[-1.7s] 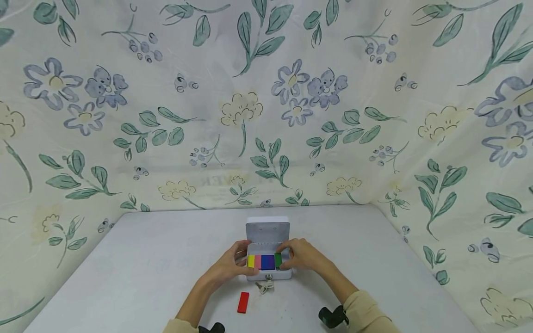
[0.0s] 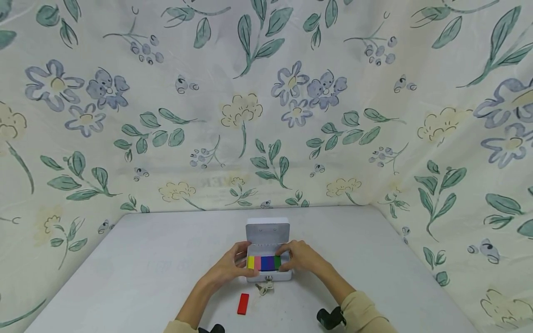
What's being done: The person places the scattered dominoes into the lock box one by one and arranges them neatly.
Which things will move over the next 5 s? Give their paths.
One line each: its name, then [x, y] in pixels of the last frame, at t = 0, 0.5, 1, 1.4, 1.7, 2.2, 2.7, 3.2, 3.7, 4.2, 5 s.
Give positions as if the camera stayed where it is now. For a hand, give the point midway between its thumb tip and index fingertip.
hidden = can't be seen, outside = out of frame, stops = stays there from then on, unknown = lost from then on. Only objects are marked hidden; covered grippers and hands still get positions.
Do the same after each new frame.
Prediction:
right hand: [272, 264] [271, 260] [273, 249] [273, 255] stops

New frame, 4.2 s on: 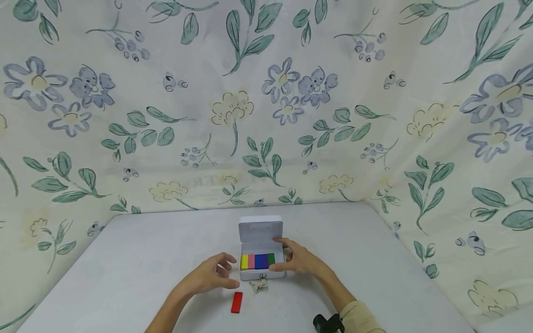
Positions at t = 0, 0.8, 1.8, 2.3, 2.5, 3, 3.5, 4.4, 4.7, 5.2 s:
red domino: [236, 302] [236, 302] [237, 302] [237, 302] [237, 301] [237, 299] [238, 295] [242, 284] [244, 281] [248, 274]
left hand: [232, 274] [230, 298] [230, 303] [231, 302] [230, 302] [231, 300] [232, 296] [236, 285] [238, 283] [242, 276]

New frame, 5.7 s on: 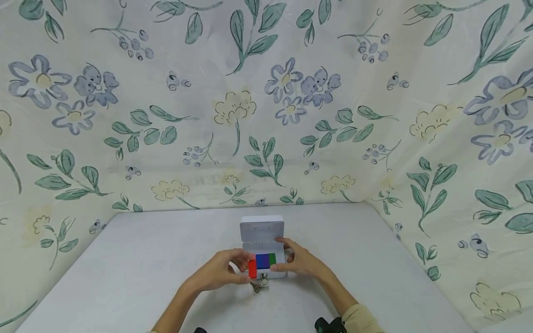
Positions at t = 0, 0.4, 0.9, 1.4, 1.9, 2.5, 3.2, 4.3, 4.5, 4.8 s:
red domino: [252, 269] [255, 265] [262, 260] [266, 257] [269, 255] [271, 256] [276, 255] [280, 257] stops
left hand: [246, 270] [249, 267] [255, 262] [259, 259] [262, 258] [264, 257] [268, 255] [271, 257] stops

